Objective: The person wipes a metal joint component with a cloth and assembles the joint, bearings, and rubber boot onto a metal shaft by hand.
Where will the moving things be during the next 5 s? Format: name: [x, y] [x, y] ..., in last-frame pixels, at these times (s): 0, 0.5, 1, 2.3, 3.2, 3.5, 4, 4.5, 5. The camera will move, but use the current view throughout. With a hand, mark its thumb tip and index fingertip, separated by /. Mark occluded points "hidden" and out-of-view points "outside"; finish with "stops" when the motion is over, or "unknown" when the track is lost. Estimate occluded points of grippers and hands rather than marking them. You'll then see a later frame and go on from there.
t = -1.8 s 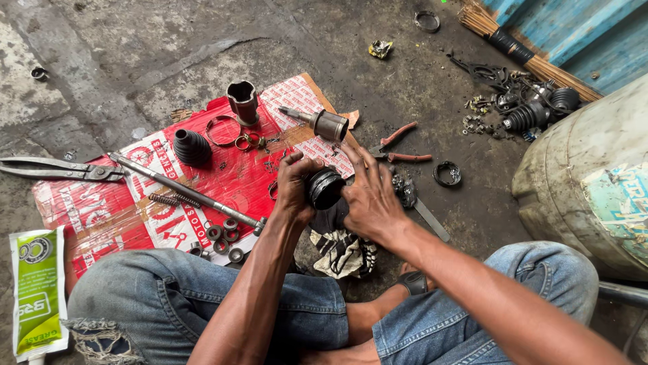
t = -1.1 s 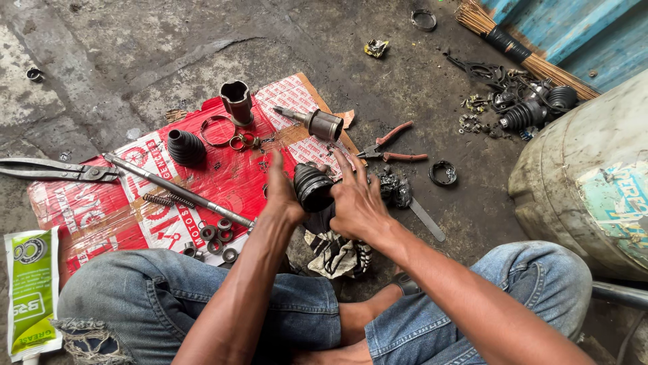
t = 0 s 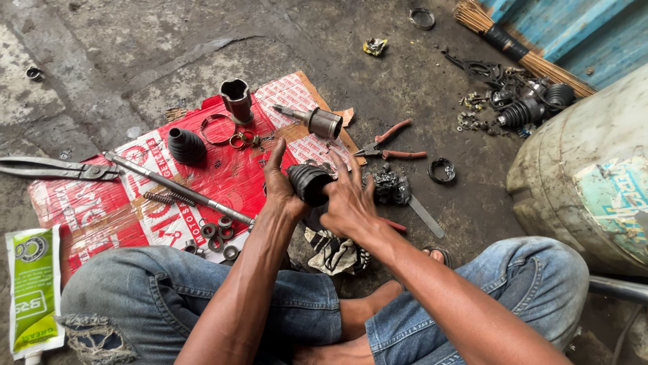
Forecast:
black ribbed rubber boot: [310, 184] [287, 170] [292, 167] [304, 178] [307, 173] [306, 175] [309, 180] stops
left hand: [277, 132]/[311, 154] [236, 144]/[262, 172] [256, 147]/[283, 141] [276, 151]/[300, 158] [288, 148]/[303, 150] [291, 155]/[305, 157] [293, 153]/[316, 157] [301, 153]/[315, 156] [302, 156]/[309, 156]
right hand: [334, 216]/[329, 202] [310, 230]/[300, 184] [427, 200]/[423, 174] [390, 200]/[413, 188] [366, 207]/[377, 186] [384, 207]/[379, 170] [365, 193]/[328, 189] [332, 177]/[335, 174] [336, 198]/[334, 199]

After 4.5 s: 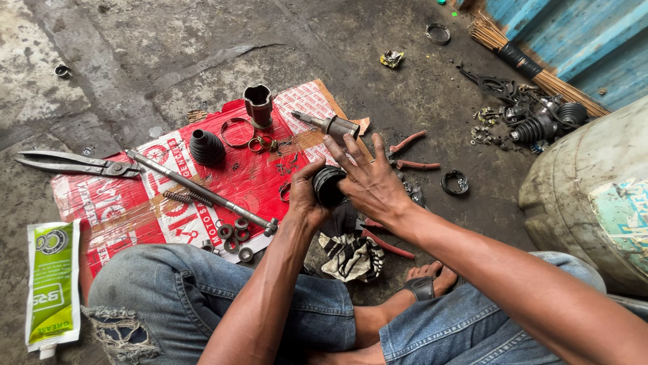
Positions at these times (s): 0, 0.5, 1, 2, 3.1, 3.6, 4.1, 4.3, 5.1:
black ribbed rubber boot: [328, 187] [331, 186] [334, 185] [327, 182] [315, 173] [306, 171] [317, 177] [315, 177] [315, 183]
left hand: [320, 159]/[334, 162] [321, 162]/[328, 162] [312, 147]/[336, 155] [293, 144]/[317, 161] [286, 139]/[294, 140] [272, 144]/[280, 145] [286, 149]/[298, 153] [285, 150]/[299, 153] [300, 157]/[303, 155]
right hand: [350, 184]/[353, 181] [354, 205]/[351, 205] [344, 221]/[349, 207] [323, 213]/[342, 174] [342, 233]/[336, 179] [429, 220]/[419, 195] [409, 222]/[412, 223] [411, 219]/[410, 224] [380, 253]/[361, 236]

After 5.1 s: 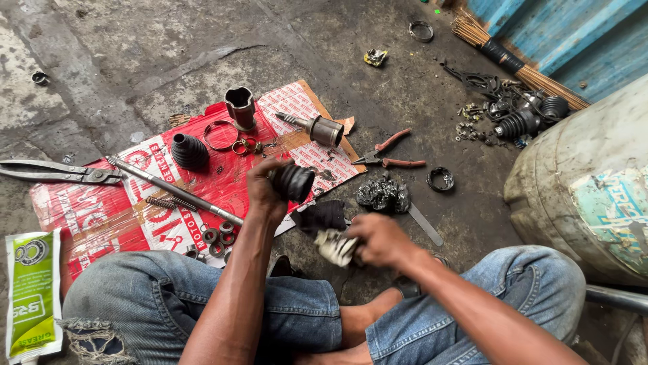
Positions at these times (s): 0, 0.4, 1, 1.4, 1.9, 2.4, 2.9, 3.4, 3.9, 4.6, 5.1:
black ribbed rubber boot: [294, 182] [308, 185] [317, 187] [325, 188] [337, 190] stops
black and white striped cloth: [335, 240] [400, 183] [400, 147] [439, 145] [438, 132] [445, 141] [430, 159] [424, 174] [366, 175] [355, 164] [352, 171]
left hand: [281, 157]/[285, 155] [310, 191]/[303, 159] [350, 163]/[343, 176] [392, 202]/[391, 194] [399, 143]/[397, 148] [386, 147]/[375, 152] [368, 160]/[377, 168] [367, 208]/[373, 196] [371, 140]/[371, 134] [340, 119]/[350, 123] [339, 136]/[347, 141]
right hand: [367, 250]/[347, 234] [401, 193]/[395, 177] [414, 148]/[413, 135] [450, 130]/[446, 121] [466, 113]/[476, 78] [476, 96]/[484, 63] [467, 107]/[461, 81] [448, 111]/[440, 90] [396, 163]/[394, 117] [364, 182]/[355, 143] [358, 158]/[369, 105]

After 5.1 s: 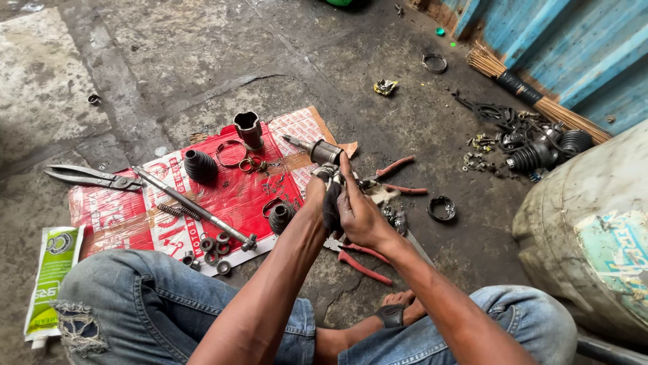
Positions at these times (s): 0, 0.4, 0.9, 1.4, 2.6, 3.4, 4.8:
black ribbed rubber boot: [281, 217] [281, 217] [281, 217] [281, 217] [285, 189] [310, 193] [305, 189]
black and white striped cloth: [334, 199] [336, 184] [353, 197] [334, 187] [309, 204] [327, 219] [328, 212]
left hand: [335, 164]/[342, 169] [333, 162]/[339, 171] [358, 184]/[366, 186] [333, 168]/[346, 176] [287, 185]/[308, 186] [309, 176]/[322, 181] [316, 167]/[318, 175]
right hand: [336, 186]/[348, 137] [372, 175]/[371, 165] [354, 193]/[359, 159] [349, 207]/[354, 158] [318, 234]/[316, 200] [324, 211]/[319, 206] [337, 230]/[329, 220]

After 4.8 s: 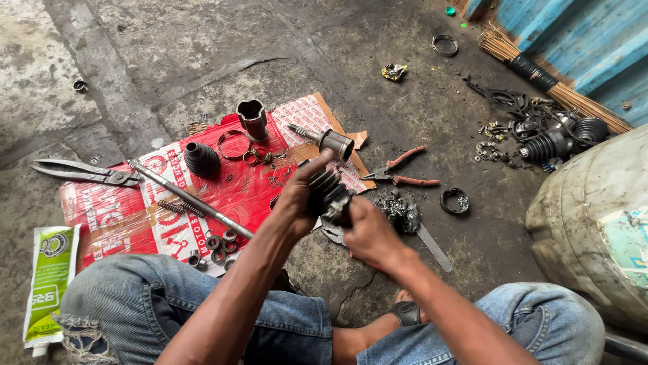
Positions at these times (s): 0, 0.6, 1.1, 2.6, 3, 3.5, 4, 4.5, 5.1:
black ribbed rubber boot: [324, 189] [335, 186] [325, 187] [319, 196] [343, 197] [311, 194] [315, 196] [322, 201] [319, 208]
black and white striped cloth: [339, 205] [342, 209] [340, 214] [357, 203] [356, 223] [342, 204] [372, 204] [350, 220] [343, 201]
left hand: [328, 158]/[329, 167] [323, 168]/[335, 170] [305, 164]/[313, 159] [323, 185]/[321, 172] [345, 204]/[353, 176] [330, 179]/[315, 174] [323, 187]/[313, 160] [340, 202]/[329, 177] [320, 175]/[319, 171]
right hand: [349, 223]/[341, 213] [340, 217]/[336, 209] [359, 192]/[339, 200] [367, 197]/[359, 200] [348, 199]/[346, 199] [340, 206]/[341, 203] [375, 191]/[363, 184] [356, 202]/[346, 194] [342, 213]/[344, 195]

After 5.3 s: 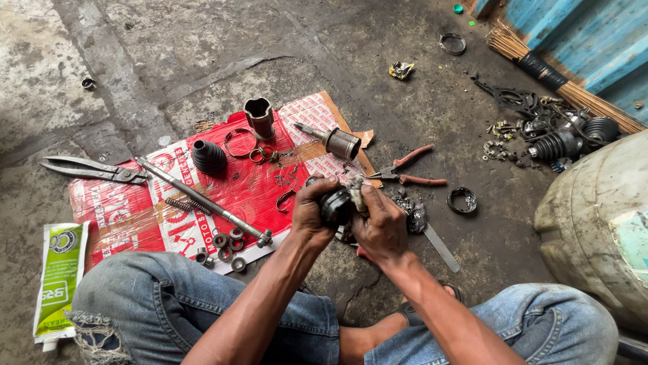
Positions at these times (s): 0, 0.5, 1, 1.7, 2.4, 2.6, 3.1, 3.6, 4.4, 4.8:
black ribbed rubber boot: [332, 204] [342, 204] [345, 202] [355, 184] [361, 174] [356, 183] [327, 198] [327, 216] [338, 212] [322, 213]
black and white striped cloth: [355, 198] [345, 246] [347, 246] [355, 222] [361, 224] [356, 239] [373, 214] [344, 231] [356, 241] [367, 211]
left hand: [334, 181]/[327, 175] [356, 191]/[331, 169] [349, 190]/[348, 168] [324, 174]/[368, 177] [354, 210]/[348, 188] [336, 192]/[331, 188] [332, 215]/[317, 186] [327, 188]/[326, 202] [352, 209]/[345, 204] [329, 186]/[339, 213]
right hand: [354, 204]/[360, 188] [349, 225]/[344, 215] [348, 220]/[342, 213] [359, 223]/[362, 208] [366, 205]/[354, 203] [377, 200]/[372, 191] [375, 212]/[369, 196] [353, 235]/[354, 212] [365, 209]/[353, 228] [373, 205]/[376, 197]

